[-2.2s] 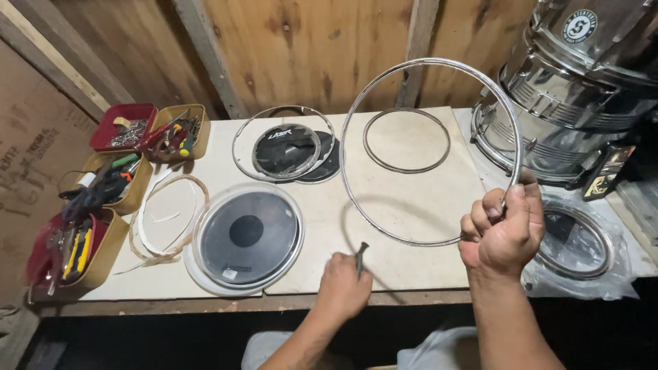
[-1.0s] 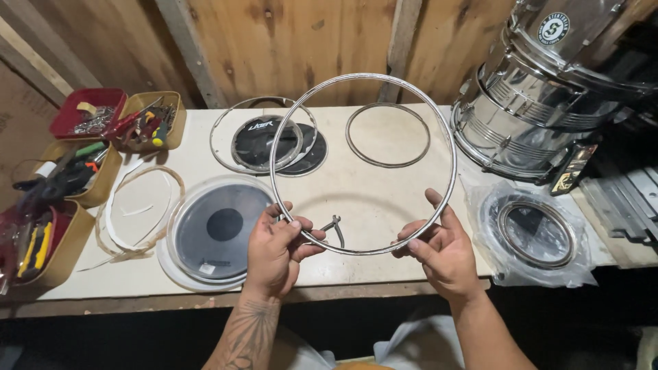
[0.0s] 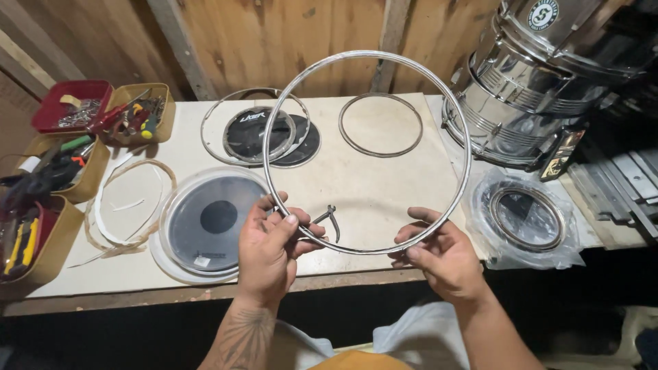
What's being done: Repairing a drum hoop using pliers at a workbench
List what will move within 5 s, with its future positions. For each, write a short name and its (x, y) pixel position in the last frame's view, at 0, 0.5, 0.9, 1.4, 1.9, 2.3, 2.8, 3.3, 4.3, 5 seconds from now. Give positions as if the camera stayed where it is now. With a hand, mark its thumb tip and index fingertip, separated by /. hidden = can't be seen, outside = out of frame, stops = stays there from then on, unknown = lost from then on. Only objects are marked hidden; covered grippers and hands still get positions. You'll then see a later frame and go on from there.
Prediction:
large silver drum hoop: (367, 152) (352, 150) (334, 186) (336, 194) (343, 189) (350, 195) (354, 203) (348, 204) (349, 216) (335, 195)
left hand: (293, 218)/(283, 197) (284, 224)/(277, 214) (246, 183)/(243, 190) (253, 192)/(252, 199) (257, 191)/(258, 195) (267, 191)/(266, 198) (281, 199)/(284, 206) (268, 198)/(272, 203) (277, 208)/(282, 213) (238, 210)/(243, 198)
right hand: (409, 256)/(413, 212) (399, 253)/(411, 198) (399, 256)/(412, 197) (401, 253)/(409, 196) (409, 255)/(419, 197) (415, 262)/(422, 202) (411, 266)/(417, 202) (420, 257)/(416, 213) (409, 273)/(409, 215) (434, 233)/(428, 210)

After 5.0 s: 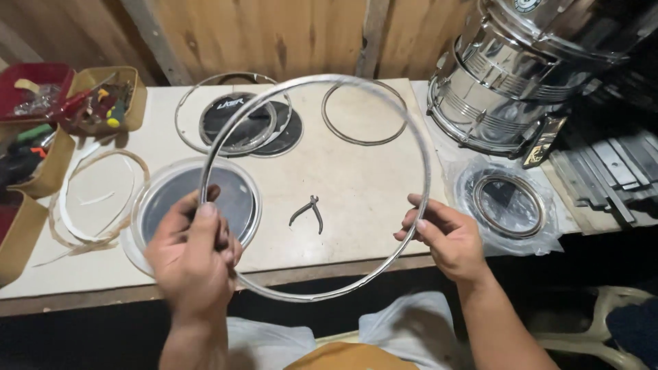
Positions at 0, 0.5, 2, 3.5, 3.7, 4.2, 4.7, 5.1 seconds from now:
large silver drum hoop: (315, 187) (320, 180) (361, 213) (351, 216) (353, 219) (355, 219) (354, 218) (355, 207)
left hand: (209, 206)/(214, 193) (200, 237)/(202, 211) (363, 230)/(362, 220) (362, 243)/(358, 241) (369, 250)/(374, 238) (370, 257)/(376, 251) (368, 258)/(375, 255) (336, 251)/(342, 247)
right hand: (417, 224)/(411, 201) (407, 246)/(424, 186) (393, 219)/(398, 207) (405, 222)/(393, 238) (380, 236)/(380, 215) (377, 244)/(375, 219) (374, 250)/(369, 223) (426, 196)/(411, 201)

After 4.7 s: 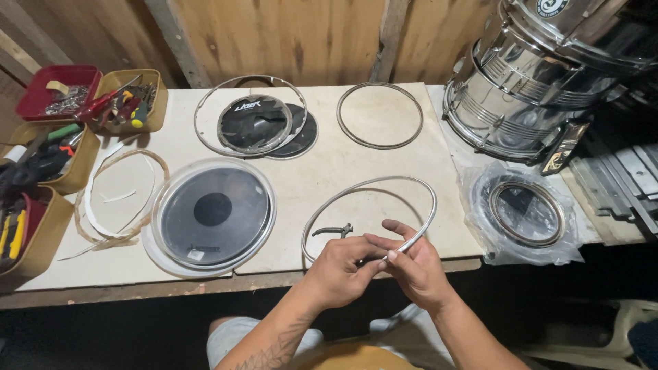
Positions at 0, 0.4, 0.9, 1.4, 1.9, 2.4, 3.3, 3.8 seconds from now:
large silver drum hoop: (369, 221) (369, 210) (391, 187) (371, 183) (405, 144) stops
small dark pliers: (338, 230) (338, 230) (339, 244) (335, 270) (349, 263) (348, 253) stops
left hand: (383, 262)/(389, 258) (349, 253)/(355, 250) (340, 260)/(325, 239) (330, 270)/(335, 274) (347, 288)/(363, 279) (354, 280)/(364, 270) (348, 272)/(359, 273) (347, 273)/(363, 265)
right hand: (388, 253)/(383, 226) (441, 201)/(425, 205) (454, 190)/(437, 187) (434, 177)/(419, 174) (505, 172)/(488, 166) stops

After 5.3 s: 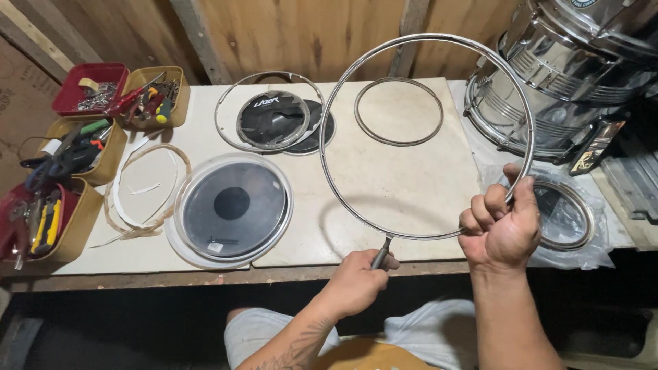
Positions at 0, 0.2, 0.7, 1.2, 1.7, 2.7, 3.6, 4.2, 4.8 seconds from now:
large silver drum hoop: (427, 137) (428, 138) (427, 137) (430, 135) (424, 136) (435, 126) stops
small dark pliers: (381, 255) (383, 255) (380, 256) (386, 254) (383, 256) (367, 245) stops
left hand: (380, 279)/(396, 269) (381, 275)/(394, 273) (378, 277)/(388, 276) (382, 277)/(398, 272) (382, 278)/(390, 277) (364, 265)/(380, 254) (364, 262)/(378, 256) (362, 263)/(378, 256) (361, 262)/(371, 263)
right hand: (529, 179)/(510, 171) (529, 182)/(509, 175) (527, 176)/(511, 169) (531, 186)/(510, 178) (523, 178)/(507, 172) (548, 164)/(530, 152) (546, 169)/(527, 156) (549, 168)/(528, 155) (545, 162)/(528, 152)

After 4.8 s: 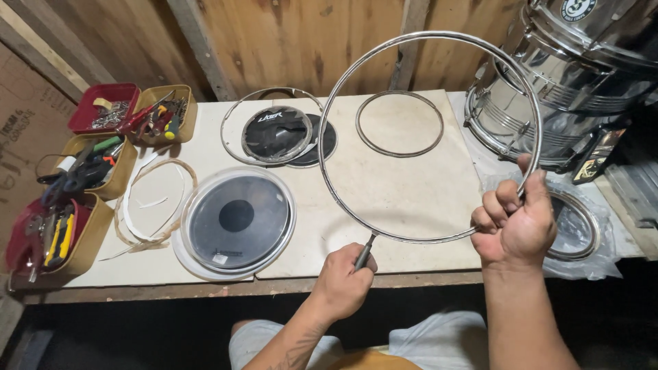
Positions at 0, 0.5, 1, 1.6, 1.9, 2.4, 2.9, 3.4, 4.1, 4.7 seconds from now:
small dark pliers: (364, 254) (371, 253) (369, 254) (376, 255) (380, 254) (365, 250) (360, 252) (363, 254) (358, 255) (369, 256)
left hand: (362, 272)/(372, 273) (368, 273)/(383, 265) (366, 273)/(378, 271) (373, 277)/(389, 271) (375, 276)/(390, 276) (363, 268)/(371, 270) (356, 274)/(371, 265) (359, 275)/(373, 271) (356, 275)/(363, 276) (364, 275)/(379, 276)
right hand: (541, 171)/(524, 162) (544, 173)/(524, 161) (540, 172)/(522, 163) (544, 176)/(524, 165) (541, 178)/(523, 166) (534, 184)/(514, 170) (565, 173)/(551, 161) (560, 175)/(545, 164) (550, 168)/(539, 159) (545, 176)/(534, 164)

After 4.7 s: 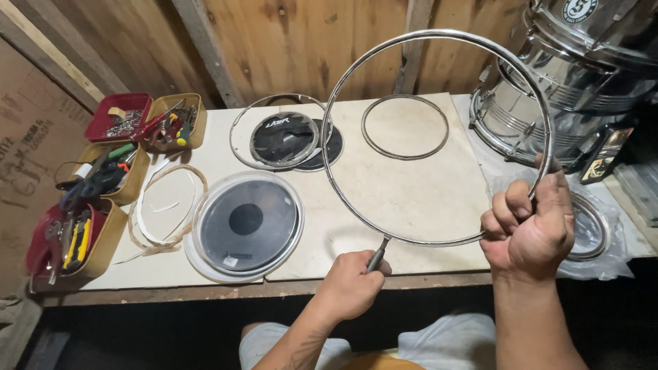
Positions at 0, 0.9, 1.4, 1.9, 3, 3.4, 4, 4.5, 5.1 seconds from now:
small dark pliers: (377, 257) (380, 255) (384, 257) (364, 250) (368, 252) (367, 251) (373, 253) (371, 253) (380, 257)
left hand: (372, 276)/(387, 277) (378, 276)/(393, 272) (380, 276)/(395, 276) (360, 266)/(365, 274) (365, 270)/(378, 265) (364, 269)/(374, 269) (369, 273)/(384, 268) (368, 272)/(378, 272) (377, 275)/(390, 278)
right hand: (552, 174)/(540, 163) (559, 171)/(545, 161) (553, 178)/(539, 165) (554, 158)/(558, 146) (554, 166)/(556, 152) (557, 167)/(559, 152) (554, 167)/(556, 151) (551, 165)/(556, 148) (544, 174)/(549, 157)

